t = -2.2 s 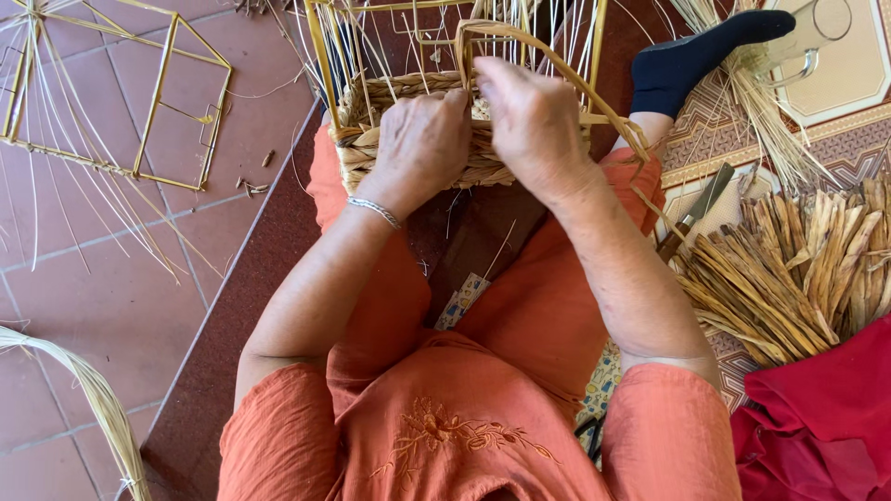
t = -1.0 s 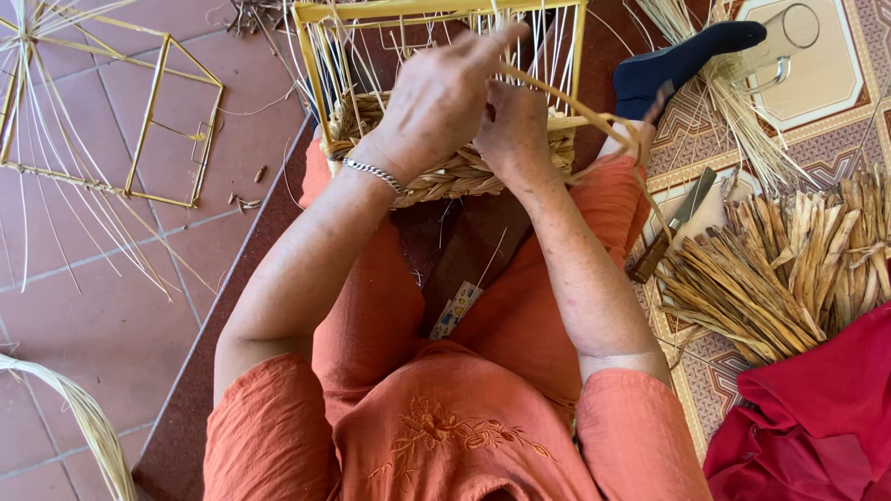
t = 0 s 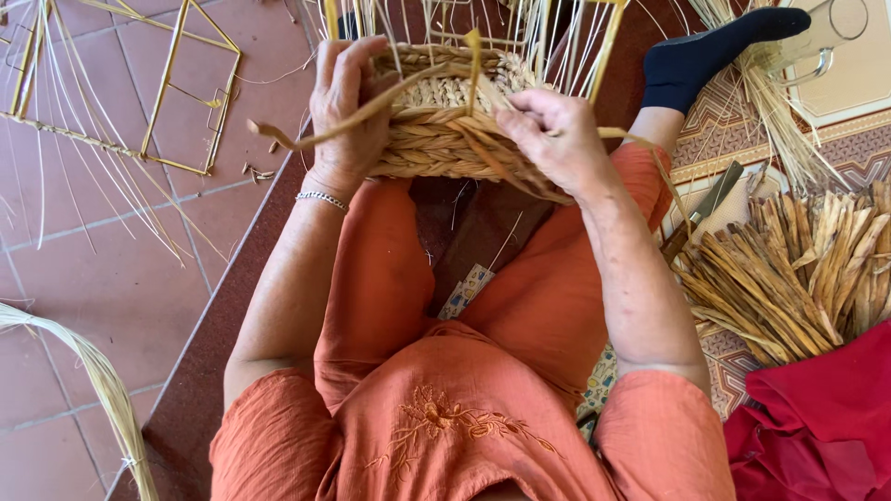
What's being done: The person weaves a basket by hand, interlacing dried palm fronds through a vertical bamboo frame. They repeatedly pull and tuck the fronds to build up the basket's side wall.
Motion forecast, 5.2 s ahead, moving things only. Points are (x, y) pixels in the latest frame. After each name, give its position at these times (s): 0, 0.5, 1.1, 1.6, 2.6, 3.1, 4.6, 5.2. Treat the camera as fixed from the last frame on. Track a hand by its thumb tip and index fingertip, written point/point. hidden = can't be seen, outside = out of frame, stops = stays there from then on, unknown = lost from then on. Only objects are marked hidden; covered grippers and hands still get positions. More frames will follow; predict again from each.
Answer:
partly woven basket with yellow frame: (452, 86) (447, 88) (459, 93) (458, 98) (451, 98) (458, 96) (459, 97) (469, 100)
long dried palm frond: (383, 97) (420, 77) (640, 132) (583, 146) (578, 140) (601, 145) (712, 131) (668, 174)
thin dried palm frond: (633, 136) (643, 151) (643, 151) (623, 160) hidden hidden hidden (668, 201)
left hand: (385, 72)/(378, 42) (371, 66)/(367, 31) (432, 79)/(434, 74) (499, 104)/(498, 101) (498, 167)/(507, 133) (502, 129)/(492, 118) (530, 133)/(542, 109) (527, 116)/(520, 116)
right hand: (509, 110)/(504, 114) (550, 121)/(537, 134) (652, 149)/(644, 137) (471, 174)/(502, 143) (512, 114)/(522, 124) (522, 117)/(548, 121) (593, 114)/(587, 133) (554, 132)/(581, 141)

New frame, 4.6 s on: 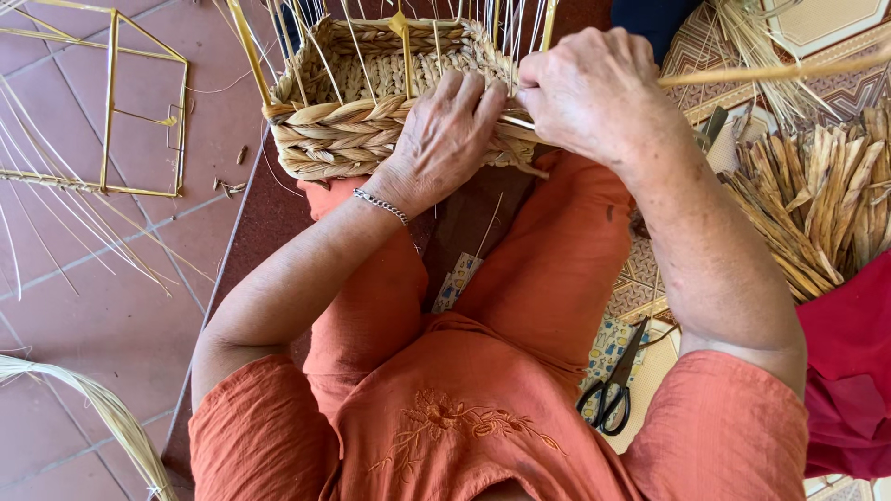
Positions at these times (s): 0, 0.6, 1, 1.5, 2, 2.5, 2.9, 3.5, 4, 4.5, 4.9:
partly woven basket with yellow frame: (404, 84) (414, 85) (431, 83) (448, 81) (422, 74) (405, 87) (392, 84) (394, 83) stops
long dried palm frond: (668, 81) (631, 132) (596, 151) (579, 118) (557, 106) (602, 111) (575, 111) (541, 111) (529, 112) (517, 113) hidden
thin dried palm frond: hidden (633, 161) (586, 181) (582, 178) (581, 167) (620, 198) (619, 201) (614, 183) (605, 198) (606, 205) (607, 210)
thick dried palm frond: hidden hidden hidden hidden (783, 201) (664, 168) (664, 152) (658, 159) (647, 155) (643, 153) (651, 108)
left hand: (484, 111)/(492, 84) (477, 93)/(469, 94) (477, 90)/(482, 85) (478, 83)/(480, 80) (470, 90)/(470, 82) (453, 128)/(456, 123) (464, 88)/(459, 74) (487, 76)/(498, 73) (465, 94)/(498, 73) (479, 126)/(511, 67) (515, 137)/(499, 110)
right hand: (545, 81)/(543, 101) (509, 106)/(537, 111) (668, 176)/(668, 186) (712, 206)/(712, 203) (750, 149)/(752, 148) (485, 104)/(507, 102) (485, 100)/(509, 96) (516, 130)/(528, 130) (511, 135)/(520, 135) (531, 122)/(533, 105) (539, 86)/(546, 86)

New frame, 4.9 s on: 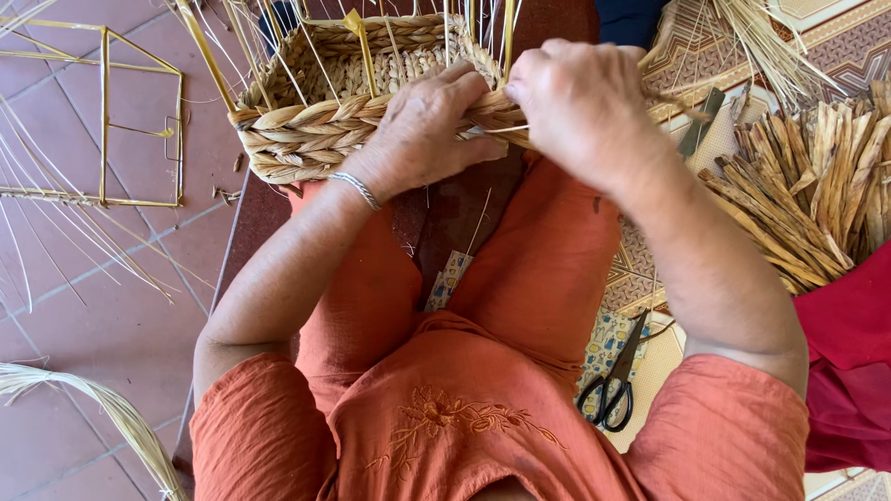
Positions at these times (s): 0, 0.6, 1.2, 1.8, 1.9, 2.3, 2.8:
long dried palm frond: hidden hidden (535, 115) (529, 102) (524, 102) (520, 112) (520, 102)
thin dried palm frond: (594, 201) (597, 209) (547, 139) (549, 132) (552, 137) (551, 160) (543, 156)
thick dried palm frond: (626, 95) (619, 154) (634, 169) outside (499, 7) (488, 10) (523, 23)
left hand: (492, 134)/(473, 108) (460, 103)/(456, 103) (462, 75)/(450, 0) (488, 81)/(485, 70) (475, 77)/(473, 50) (477, 95)/(476, 98) (485, 70)/(474, 84)
right hand: (511, 81)/(519, 80) (497, 99)/(524, 99) (534, 150)/(556, 134) (563, 22)/(575, 19) (531, 41)/(536, 34) (513, 36)/(495, 3) (557, 67)/(545, 65)

